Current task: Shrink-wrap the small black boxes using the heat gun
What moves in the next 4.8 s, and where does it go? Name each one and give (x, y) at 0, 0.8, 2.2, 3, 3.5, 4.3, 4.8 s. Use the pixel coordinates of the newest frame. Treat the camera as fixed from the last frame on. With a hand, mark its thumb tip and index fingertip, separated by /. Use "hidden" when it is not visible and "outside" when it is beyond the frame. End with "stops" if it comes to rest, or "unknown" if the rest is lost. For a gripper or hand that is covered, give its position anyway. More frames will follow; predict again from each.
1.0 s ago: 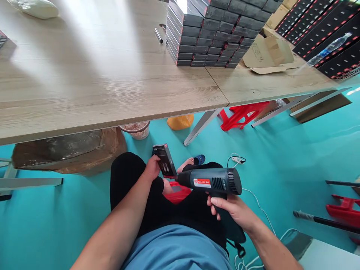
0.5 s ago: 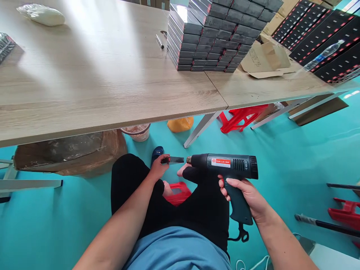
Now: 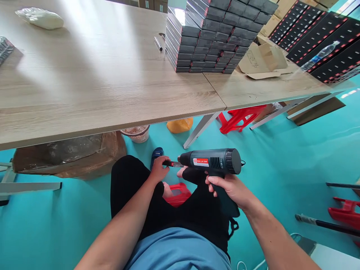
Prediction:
heat gun: (214, 161) (208, 159) (217, 160) (196, 162) (214, 161) (200, 166) (209, 187)
small black box: (171, 164) (167, 162) (169, 159) (160, 160) (171, 159) (163, 166) (159, 167)
left hand: (166, 167)/(170, 161) (165, 166)/(169, 160) (163, 164)/(165, 157) (164, 163)/(165, 157) (164, 164)/(165, 157) (157, 160)/(158, 157) (150, 152)/(160, 153)
right hand: (206, 179)/(202, 178) (205, 175)/(202, 175) (207, 175)/(205, 175) (197, 179)/(194, 179) (203, 175)/(200, 177) (195, 183)/(193, 183) (207, 206)/(206, 208)

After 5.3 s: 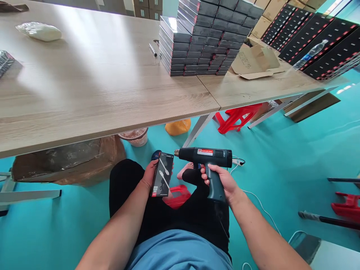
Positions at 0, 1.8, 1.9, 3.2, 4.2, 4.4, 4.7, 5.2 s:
heat gun: (209, 157) (184, 171) (190, 158) (196, 175) (194, 148) (194, 162) (206, 185) (215, 171)
small black box: (163, 175) (162, 169) (162, 172) (159, 164) (165, 170) (163, 170) (164, 168) (169, 162)
left hand: (160, 160)/(170, 160) (160, 159)/(167, 161) (160, 159)/(168, 160) (151, 160)/(156, 158) (161, 166)/(164, 160) (159, 165)/(161, 160) (158, 164)/(162, 157) (164, 166)/(161, 159)
right hand: (206, 166)/(203, 167) (188, 185)/(188, 184) (191, 179)/(191, 180) (194, 193)/(192, 195) (190, 165)/(190, 169) (193, 180)/(193, 182) (206, 205)/(209, 208) (206, 185)/(204, 188)

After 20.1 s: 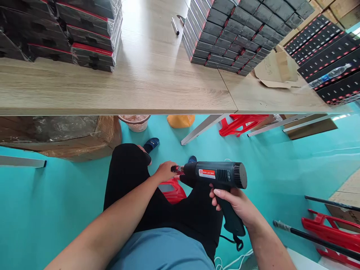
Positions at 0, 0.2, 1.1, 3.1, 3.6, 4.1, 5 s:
heat gun: (217, 174) (225, 175) (228, 192) (217, 180) (219, 175) (214, 169) (227, 173)
small black box: (177, 170) (179, 169) (166, 165) (165, 164) (167, 167) (168, 166) (169, 162)
left hand: (176, 173)/(178, 171) (177, 172)/(177, 170) (163, 150)/(169, 154) (163, 151)/(169, 152) (165, 153)/(176, 159) unknown
right hand: (214, 188)/(209, 186) (220, 188)/(215, 186) (228, 209)/(219, 206) (213, 192)/(206, 190) (215, 185)/(208, 184) (206, 185)/(201, 186) (222, 184)/(217, 181)

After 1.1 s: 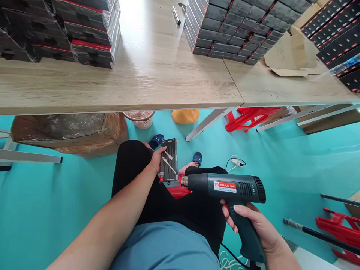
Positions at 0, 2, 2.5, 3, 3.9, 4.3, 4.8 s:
heat gun: (232, 187) (221, 176) (222, 171) (217, 165) (231, 169) (231, 168) (214, 168)
left hand: (167, 146)/(173, 149) (166, 147)/(172, 148) (168, 149)/(179, 155) unknown
right hand: (232, 205)/(222, 202) (216, 188)/(210, 186) (218, 181)/(212, 179) (208, 181)/(203, 182) (226, 179)/(220, 176) (225, 177)/(220, 175) (209, 182)/(203, 179)

